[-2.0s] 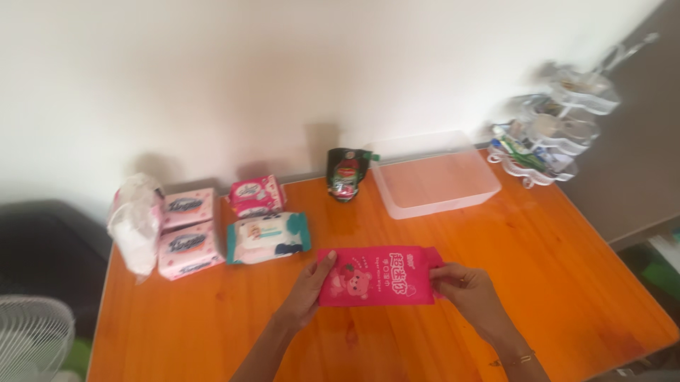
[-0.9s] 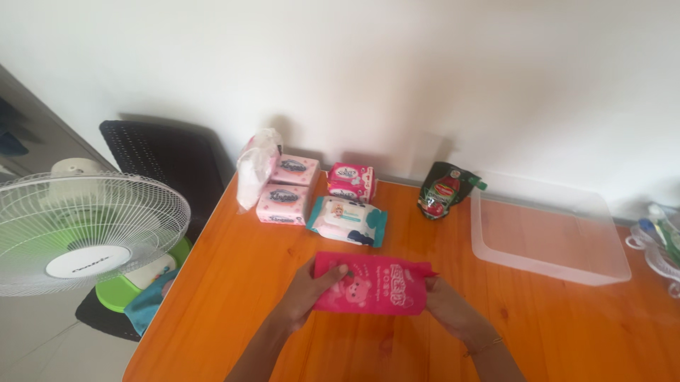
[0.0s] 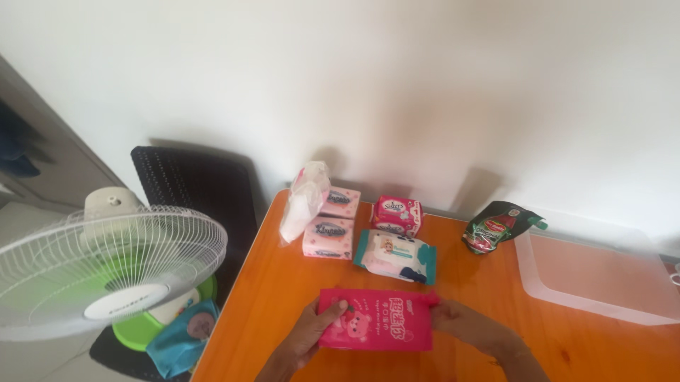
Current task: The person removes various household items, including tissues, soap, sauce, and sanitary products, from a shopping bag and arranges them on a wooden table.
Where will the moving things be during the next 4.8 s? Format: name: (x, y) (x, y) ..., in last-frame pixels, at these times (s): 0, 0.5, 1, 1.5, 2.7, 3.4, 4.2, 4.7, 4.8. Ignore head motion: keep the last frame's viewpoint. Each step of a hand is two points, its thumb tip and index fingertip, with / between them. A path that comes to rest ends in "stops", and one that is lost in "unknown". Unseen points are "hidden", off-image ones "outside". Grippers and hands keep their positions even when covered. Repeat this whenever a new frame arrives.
large pink wipes pouch with bear print: (376, 319) (330, 291) (341, 321) (345, 311) stops
mini pink wipes packet: hidden (403, 311) (406, 288) (397, 282) (391, 301) (406, 292) (405, 283) (400, 280) (400, 281)
mini pink wipes packet: hidden (406, 300) (417, 268) (401, 274) (418, 276) (414, 272) (438, 268) (425, 275) (422, 276)
left hand: (341, 301)/(345, 296) (300, 278)/(308, 280) (320, 305)/(306, 293) (369, 261)/(390, 258) (396, 249)/(405, 286) (407, 279)/(406, 263) (398, 286)/(401, 266) (393, 281)/(397, 262) (393, 282)/(398, 261)
right hand: (429, 319)/(421, 311) (414, 297)/(406, 299) (421, 281)/(422, 269) (392, 298)/(406, 277) (426, 280)/(427, 263) (420, 274)/(422, 274) (447, 267)/(450, 266) (430, 272)/(436, 266) (427, 273)/(434, 269)

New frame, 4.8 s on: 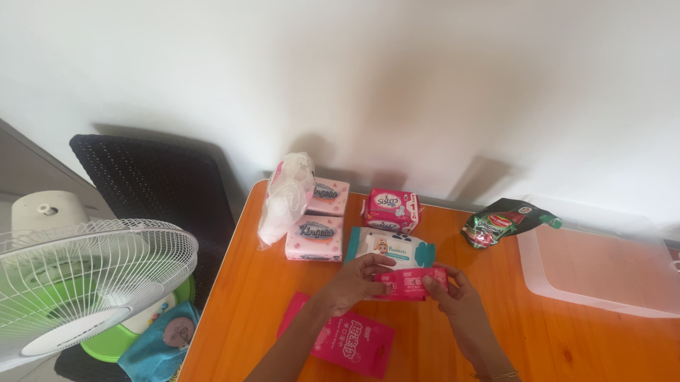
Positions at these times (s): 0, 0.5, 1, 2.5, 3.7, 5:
teal and white baby wipes pack: (390, 250) (390, 250) (390, 250) (389, 256) (385, 275) (389, 263)
mini pink wipes packet: (421, 281) (407, 273) (413, 223) (432, 230) (403, 236) (400, 305)
left hand: (389, 291)/(393, 265) (379, 271)/(390, 257) (403, 221)/(401, 198) (386, 251)/(389, 226) (396, 297)/(378, 249) (391, 284)/(399, 242)
right hand: (427, 281)/(433, 271) (413, 268)/(417, 253) (424, 215)/(414, 208) (425, 244)/(433, 224) (406, 252)/(406, 230) (405, 323)/(403, 298)

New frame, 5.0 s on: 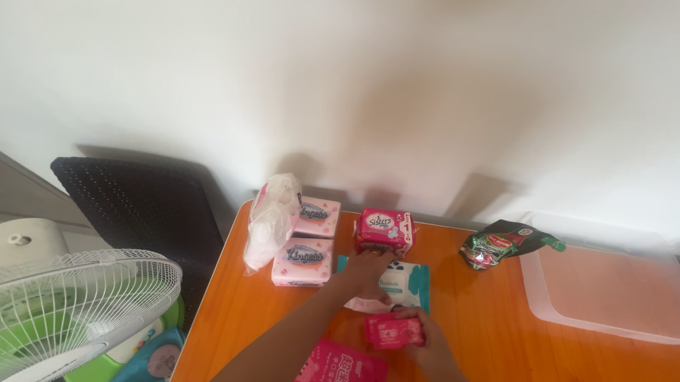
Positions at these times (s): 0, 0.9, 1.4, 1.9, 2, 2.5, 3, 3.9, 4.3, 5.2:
mini pink wipes packet: (394, 331) (356, 322) (351, 316) (336, 318) stops
left hand: (387, 306)/(394, 260) (340, 305)/(342, 300) (331, 308)/(333, 302) (310, 326)/(296, 303) (312, 354)/(295, 308) outside/(327, 333) outside/(318, 323) outside/(321, 317) (330, 358)/(318, 314) (306, 345)/(303, 332)
right hand: (402, 347)/(399, 320) (369, 344)/(368, 313) (359, 331)/(368, 304) (387, 348)/(395, 332) (391, 362)/(397, 344) (387, 377)/(387, 376) outside/(367, 373) (383, 369)/(369, 350) (376, 369)/(371, 356) (375, 374)/(370, 356)

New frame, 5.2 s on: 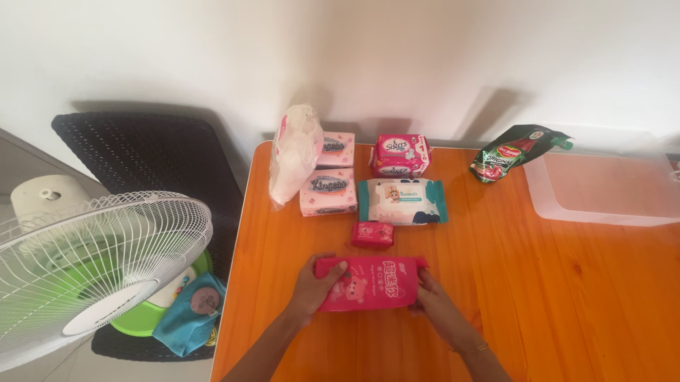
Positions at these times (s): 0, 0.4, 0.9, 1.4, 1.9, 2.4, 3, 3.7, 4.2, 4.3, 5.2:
large pink wipes pouch with bear print: (367, 283) (360, 277) (375, 314) (375, 314) (375, 314) (375, 314) (375, 314) (375, 307) (426, 293) (441, 295) (411, 315)
mini pink wipes packet: hidden (421, 288) (410, 257) (386, 260) (388, 269) (392, 254) (378, 231) stops
left hand: (344, 264)/(336, 256) (335, 258)/(329, 254) (359, 273)/(342, 250) (376, 256)/(374, 244) (381, 265)/(372, 235) (372, 259)/(373, 253) (361, 233)/(357, 229) (359, 294)/(352, 283) (429, 289)/(397, 261) (441, 290)/(414, 263) (388, 308)/(355, 279)
right hand: (408, 281)/(400, 269) (419, 285)/(414, 272) (407, 264)/(412, 255) (391, 276)/(402, 241) (398, 270)/(402, 258) (409, 252)/(409, 239) (392, 227)/(396, 229) (426, 318)/(427, 311) (434, 296)/(420, 291) (441, 297)/(425, 289) (436, 300)/(431, 306)

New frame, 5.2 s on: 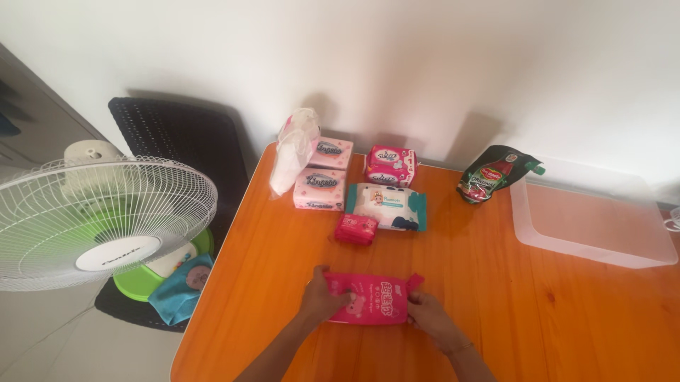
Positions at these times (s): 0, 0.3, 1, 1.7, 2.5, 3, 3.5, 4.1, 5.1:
large pink wipes pouch with bear print: (365, 299) (363, 301) (336, 287) (333, 281) (333, 281) (333, 281) (339, 286) (371, 276) (325, 284)
mini pink wipes packet: hidden hidden (408, 272) (384, 244) (389, 238) (383, 233) stops
left hand: (352, 298)/(328, 268) (350, 300)/(336, 277) (319, 281)/(303, 251) (377, 253)/(378, 245) (359, 237)/(361, 236) (333, 252)/(335, 244) (311, 315)/(332, 255) (347, 293)/(386, 244) (320, 304)/(327, 248)
right hand: (399, 299)/(395, 305) (396, 305)/(392, 297) (421, 272)/(413, 269) (401, 261)/(405, 238) (408, 243)/(412, 240) (401, 238)/(411, 239) (393, 306)/(384, 304) (393, 292)/(381, 290) (399, 282)/(399, 275)

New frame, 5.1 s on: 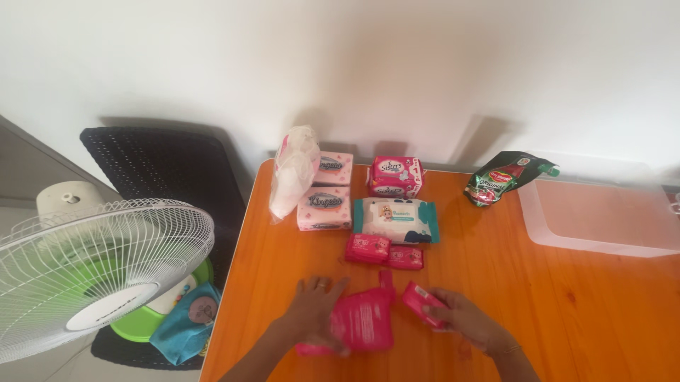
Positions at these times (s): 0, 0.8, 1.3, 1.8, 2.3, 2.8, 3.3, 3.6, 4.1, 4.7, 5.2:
large pink wipes pouch with bear print: (348, 322) (343, 322) (343, 322) (343, 322) (343, 322) (343, 322) (343, 322) (347, 321) (378, 280) (376, 265) (342, 314)
mini pink wipes packet: (425, 305) (398, 260) (408, 266) (421, 253) (408, 254) (408, 253) (408, 253) (408, 253) (408, 253) hidden hidden
mini pink wipes packet: hidden hidden hidden hidden hidden hidden hidden hidden hidden (426, 272) (414, 251)
left hand: (342, 339)/(344, 277) (390, 257)/(389, 243) (404, 270)/(396, 250) (373, 263)/(376, 257) (351, 252)/(341, 242) (356, 243)/(354, 244) (348, 333)/(337, 278) (324, 351)/(339, 288) (352, 302)/(364, 277) (341, 285)/(360, 239) (320, 336)/(342, 283)
right hand: (424, 307)/(421, 295) (416, 269)/(416, 245) (410, 275)/(414, 251) (435, 256)/(440, 254) (420, 253)/(427, 255) (418, 250)/(424, 253) (402, 309)/(397, 314) (389, 317)/(383, 309) (401, 278)/(387, 276) (425, 260)/(413, 252) (429, 256)/(421, 238)

